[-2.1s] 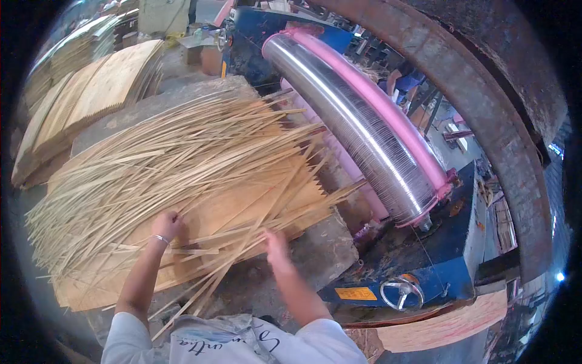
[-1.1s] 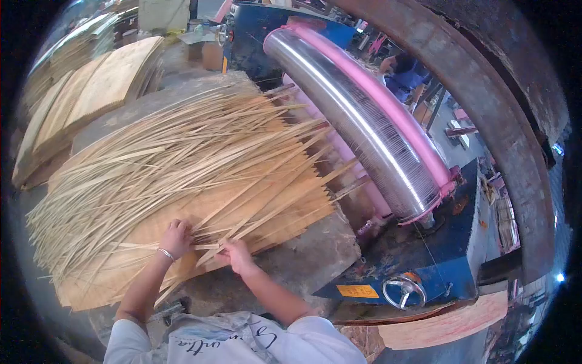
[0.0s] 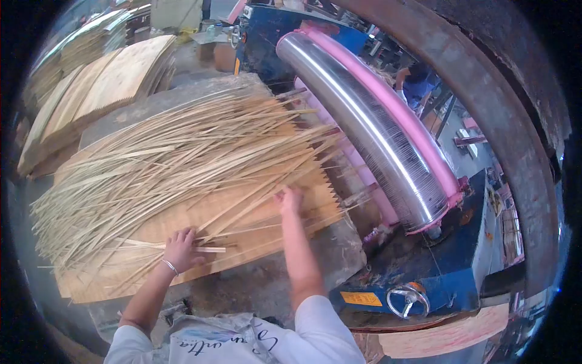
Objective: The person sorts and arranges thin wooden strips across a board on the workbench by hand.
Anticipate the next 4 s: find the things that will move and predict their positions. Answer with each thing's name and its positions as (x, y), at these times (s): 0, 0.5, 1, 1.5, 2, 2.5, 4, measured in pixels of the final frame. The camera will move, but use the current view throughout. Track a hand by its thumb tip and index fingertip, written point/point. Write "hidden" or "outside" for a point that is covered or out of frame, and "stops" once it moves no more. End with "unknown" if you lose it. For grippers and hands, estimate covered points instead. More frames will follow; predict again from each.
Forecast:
long tan wooden strip: (259, 200) (259, 200) (259, 200) (259, 196) (244, 207) stops
very thin wooden strip: (273, 227) (273, 227) (281, 231) (286, 213) (276, 241) (237, 287) hidden
left hand: (202, 262)/(193, 230) (195, 252)/(192, 233) (199, 255)/(197, 243) (216, 237)/(216, 235) (198, 245)/(194, 232) (188, 266)/(180, 242) (205, 327)/(203, 302)
right hand: (285, 186)/(287, 184) (293, 192)/(292, 189) (244, 243)/(237, 246) (243, 220)/(237, 218) (247, 249)/(245, 244) (254, 301)/(246, 284) unknown

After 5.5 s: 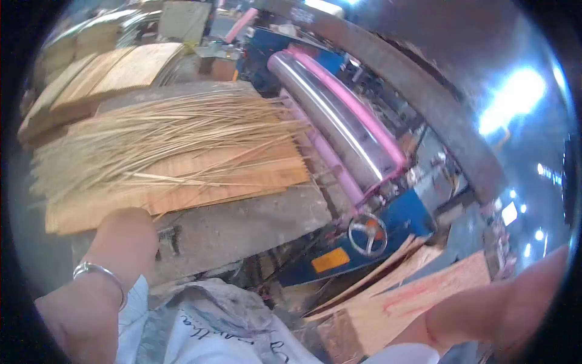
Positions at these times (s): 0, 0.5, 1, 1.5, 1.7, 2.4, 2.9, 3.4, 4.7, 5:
right hand: (508, 244)/(515, 216) (500, 272)/(510, 248) (484, 332)/(502, 309) outside/(488, 363) unknown

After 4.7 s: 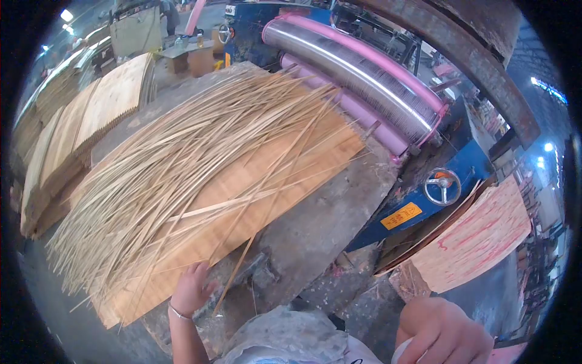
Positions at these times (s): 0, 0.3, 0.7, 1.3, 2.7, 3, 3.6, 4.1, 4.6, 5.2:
long tan wooden strip: (280, 187) (280, 187) (280, 187) (280, 187) (273, 169) stops
left hand: (214, 284)/(207, 264) (210, 271)/(195, 244) (210, 250)/(190, 218) (243, 263)/(217, 224) (206, 255)/(207, 253) (203, 247)/(201, 247) (206, 249)/(202, 249) (206, 249)/(202, 249) (205, 245)/(202, 247) (209, 245)/(204, 247)
right hand: outside outside/(388, 361) (298, 236)/(295, 237) (261, 223)/(258, 228) (243, 206)/(242, 210) stops

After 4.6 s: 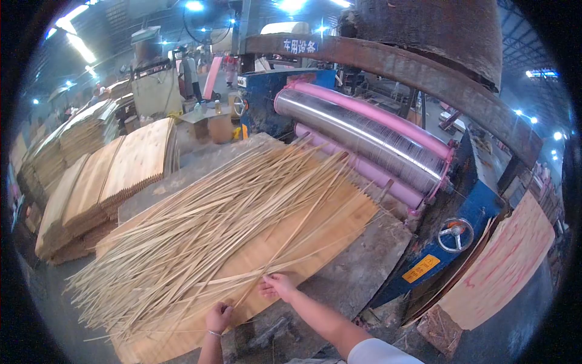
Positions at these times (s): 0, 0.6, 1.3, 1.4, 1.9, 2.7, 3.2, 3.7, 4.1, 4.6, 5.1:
long tan wooden strip: (287, 244) (288, 244) (287, 244) (287, 243) (290, 243) (287, 242) (282, 222) (281, 208) hidden hidden hidden
short pale wooden strip: (236, 278) (236, 278) (236, 278) (236, 278) (236, 278) (236, 278) (268, 255) (285, 241) (297, 230) (306, 232) (305, 237)
left hand: (230, 309)/(227, 310) (233, 309)/(229, 311) (233, 309)/(231, 310) (233, 309)/(230, 310) (237, 307)/(235, 308) (230, 303)/(228, 303) (245, 275)/(240, 274) (252, 258)/(248, 251) (247, 280)/(241, 263) (247, 274)/(246, 270) (248, 276)/(247, 271)
right hand: (265, 276)/(264, 281) (265, 276)/(264, 282) (265, 277)/(264, 282) (265, 277)/(264, 282) (265, 277)/(264, 281) (267, 276)/(264, 280) (283, 253)/(278, 257) (302, 244)/(298, 245) (326, 228)/(323, 228) (348, 216)/(350, 217) (337, 230)/(336, 230)

